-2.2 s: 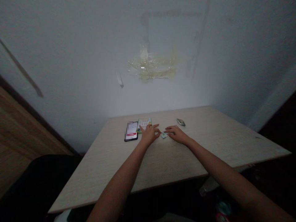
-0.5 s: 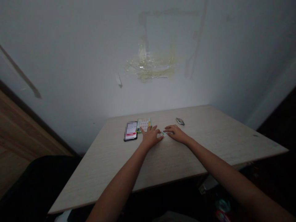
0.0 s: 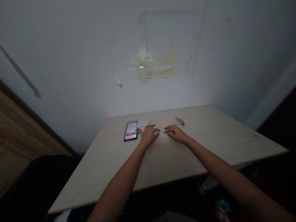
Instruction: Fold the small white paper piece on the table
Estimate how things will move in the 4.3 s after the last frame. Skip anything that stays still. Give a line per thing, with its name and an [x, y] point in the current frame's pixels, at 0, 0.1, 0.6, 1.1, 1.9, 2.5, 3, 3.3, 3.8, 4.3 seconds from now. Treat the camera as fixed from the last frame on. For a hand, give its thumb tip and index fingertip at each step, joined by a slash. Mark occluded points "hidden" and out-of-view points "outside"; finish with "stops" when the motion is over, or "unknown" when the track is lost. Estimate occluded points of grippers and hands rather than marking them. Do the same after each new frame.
left hand: [159, 133]/[160, 131] [158, 133]/[160, 131] [159, 133]/[160, 133] [163, 136]/[160, 134] [159, 134]/[160, 132] [160, 133]/[160, 132] [162, 135]/[160, 133] [165, 136]/[160, 132] [162, 135]/[162, 130] [159, 132]/[159, 131]

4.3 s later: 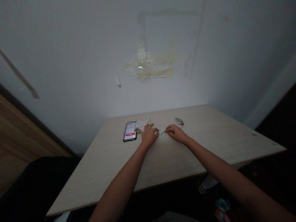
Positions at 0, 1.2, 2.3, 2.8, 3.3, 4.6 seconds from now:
left hand: [158, 132]/[159, 131] [165, 136]/[160, 133] [161, 135]/[160, 133] [161, 134]/[160, 135] [159, 133]/[159, 134] [160, 132]/[158, 134]

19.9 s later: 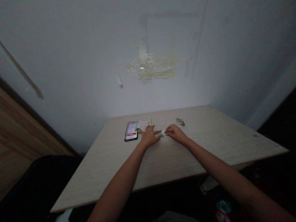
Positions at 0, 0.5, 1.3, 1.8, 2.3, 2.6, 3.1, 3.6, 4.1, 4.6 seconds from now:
left hand: [161, 136]/[161, 132] [161, 135]/[160, 134] [160, 132]/[159, 134] [161, 132]/[159, 134] [161, 132]/[159, 135] [161, 132]/[159, 134] [160, 132]/[159, 132] [160, 131]/[159, 130] [161, 136]/[163, 135] [160, 139]/[163, 135]

